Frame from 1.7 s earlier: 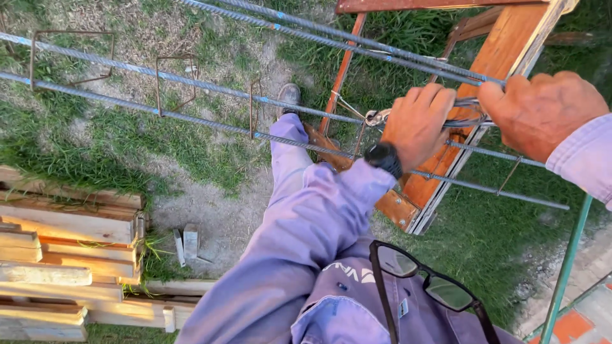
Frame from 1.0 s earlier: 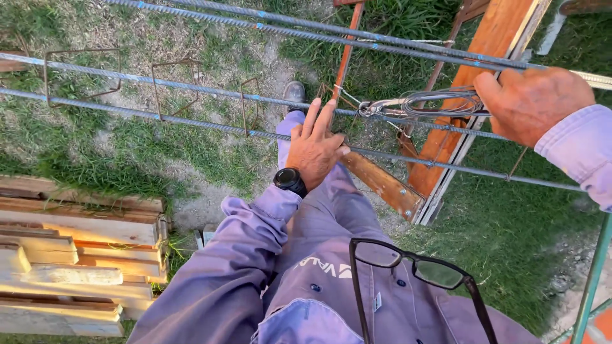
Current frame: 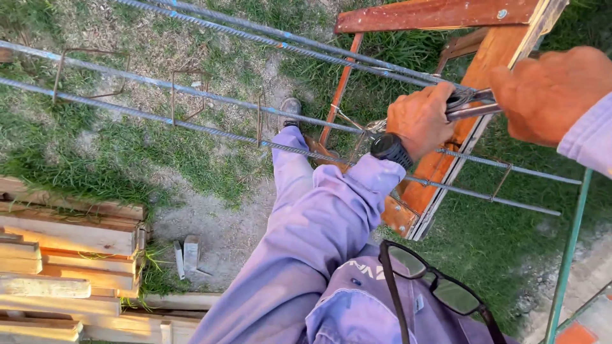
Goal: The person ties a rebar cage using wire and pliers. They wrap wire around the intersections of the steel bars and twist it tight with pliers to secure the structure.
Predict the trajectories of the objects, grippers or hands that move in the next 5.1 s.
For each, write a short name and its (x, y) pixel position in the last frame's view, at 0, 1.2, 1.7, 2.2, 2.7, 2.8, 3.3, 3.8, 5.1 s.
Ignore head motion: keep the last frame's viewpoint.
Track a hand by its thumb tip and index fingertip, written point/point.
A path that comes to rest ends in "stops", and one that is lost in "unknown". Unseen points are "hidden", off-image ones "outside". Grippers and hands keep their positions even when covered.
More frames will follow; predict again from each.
long steel pliers: (461, 111) (464, 102) (463, 77) (490, 145) (461, 105) (472, 117) (449, 224) (487, 162) (484, 157)
coil of tie wire: (459, 98) (461, 108) (429, 114) (459, 142) (447, 114) (464, 127) (447, 261) (377, 155) (338, 264)
left hand: (451, 117)/(446, 99) (469, 122)/(456, 90) (461, 122)/(451, 106) (462, 163)/(464, 129) (465, 146)/(455, 130) (465, 160)/(461, 132) (459, 259)/(474, 254) (401, 181)/(402, 171) (352, 265)/(352, 254)
right hand: (504, 109)/(513, 96) (508, 91)/(509, 89) (504, 48)/(497, 44) (495, 172)/(544, 173) (501, 89)/(513, 91) (512, 113)/(524, 119) (475, 263)/(455, 254) (464, 199)/(457, 196) (407, 276)/(401, 273)

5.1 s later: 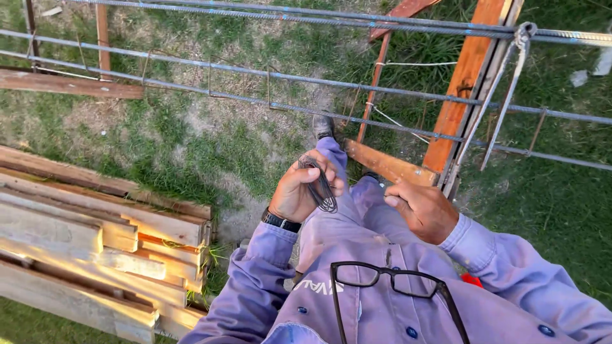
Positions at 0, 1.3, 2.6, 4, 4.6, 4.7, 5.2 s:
left hand: (318, 169)/(323, 164) (308, 171)/(314, 174) (342, 142)/(347, 133) (350, 132)/(351, 115) stops
right hand: (388, 197)/(385, 198) (339, 139)/(352, 120) (346, 124)/(368, 138) (352, 119)/(366, 127) (364, 120)/(368, 121) (366, 113)/(367, 113) (356, 96)/(366, 107)

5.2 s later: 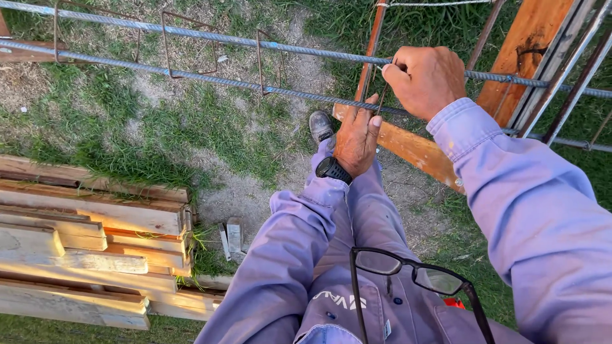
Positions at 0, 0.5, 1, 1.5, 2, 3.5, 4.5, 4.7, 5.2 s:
long steel pliers: (574, 65) (574, 65) (574, 65) (574, 65) (574, 65) (574, 65) (574, 65) (574, 65) (606, 129)
coil of tie wire: hidden hidden (305, 149) (304, 152) (310, 155) hidden (339, 194) (344, 188) (342, 188)
left hand: (377, 119)/(376, 96) (378, 118)/(378, 98) (378, 120)/(377, 103) (382, 116)/(374, 104) (380, 113)/(374, 111) (377, 120)/(376, 114) (369, 135)/(372, 130) (365, 137)/(372, 142) (367, 150)/(368, 156)
right hand: (390, 69)/(403, 84) (392, 82)/(413, 99) (389, 134)/(397, 142) (395, 125)/(401, 133) (379, 96)/(386, 103) (371, 113)/(383, 112) (395, 109)/(412, 92) (521, 100)/(589, 73) (550, 152)/(583, 146)

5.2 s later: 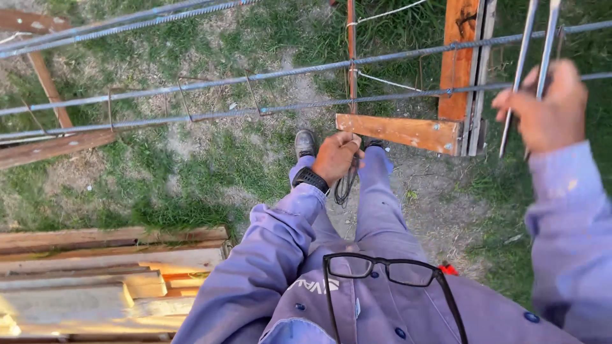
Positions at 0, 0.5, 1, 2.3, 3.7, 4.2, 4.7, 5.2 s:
long steel pliers: (535, 62) (375, 185) (354, 174) (347, 159) (345, 169) (335, 176) (337, 178) (334, 170)
coil of tie wire: (346, 178) (344, 176) (385, 178) hidden (374, 189) (375, 182) (377, 172) (404, 169)
left hand: (359, 140)/(360, 146) (363, 151)/(371, 154) (356, 147)/(359, 154) (366, 156)/(344, 149) (369, 160)/(357, 159) (359, 151)/(350, 151) (346, 134)/(344, 147) (347, 130)/(346, 141)
right hand: (502, 95)/(526, 82) (382, 211)/(375, 196) (357, 203)/(346, 186) (342, 185)/(340, 194) (332, 204)/(325, 210) (325, 229)/(319, 200) (328, 228)/(310, 208) (317, 220)/(311, 189)

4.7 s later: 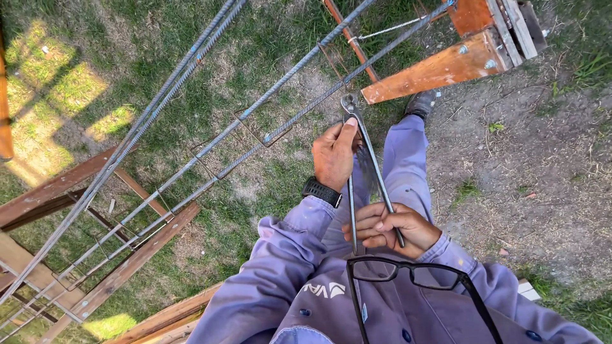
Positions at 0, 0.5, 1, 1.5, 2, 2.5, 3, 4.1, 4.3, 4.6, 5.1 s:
long steel pliers: (365, 170) (359, 163) (359, 161) (362, 163) (365, 152) (377, 141) (391, 143) (393, 126) (397, 129) (426, 117) (402, 132)
coil of tie wire: (366, 167) (385, 155) (377, 157) (409, 112) (409, 112) (409, 112) (409, 112) (409, 112) (409, 112) (428, 126) (384, 170)
left hand: (353, 120)/(359, 134) (349, 117)/(355, 128) (350, 115)/(355, 129) (378, 126)/(359, 124) (334, 83)/(341, 93) (330, 75)/(362, 93) (333, 70)/(358, 87) (333, 66)/(363, 89) (352, 98)/(361, 96) (439, 111)/(453, 107) (421, 110)/(420, 122)
right hand: (377, 229)/(350, 216) (365, 223)/(346, 194) (361, 221)/(346, 190) (355, 207)/(350, 209) (364, 195)/(373, 200) (382, 181)/(396, 181) (407, 189)/(427, 186) (419, 156)/(426, 149) (423, 163)/(432, 154) (455, 168)/(459, 154) (441, 177)/(444, 172)

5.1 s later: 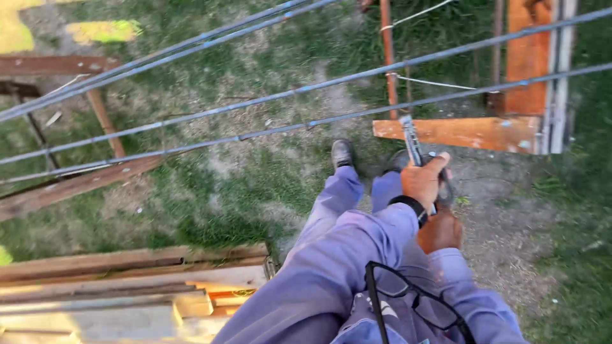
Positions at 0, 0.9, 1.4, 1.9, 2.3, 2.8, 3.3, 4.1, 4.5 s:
long steel pliers: (419, 167) (411, 168) (395, 161) (401, 160) (396, 159) (396, 173) (397, 166) (386, 164) (368, 178)
coil of tie wire: (442, 186) (437, 199) (461, 222) (427, 193) (417, 190) (419, 207) (426, 203) (440, 195) (392, 211)
left hand: (449, 154)/(443, 164) (432, 172)/(429, 175) (415, 183)/(386, 163) (426, 163)/(389, 169) (423, 168)/(395, 173) (418, 176)/(409, 180) (433, 179)/(410, 177) (415, 179)/(398, 174) (383, 183)/(379, 177)
right hand: (432, 218)/(435, 215) (390, 225)/(401, 224) (387, 199)/(388, 212) (396, 203)/(389, 204) (395, 216)/(397, 209) (370, 222)/(373, 219) (383, 213)/(383, 219) (360, 214)/(361, 220) (328, 218)/(332, 220)

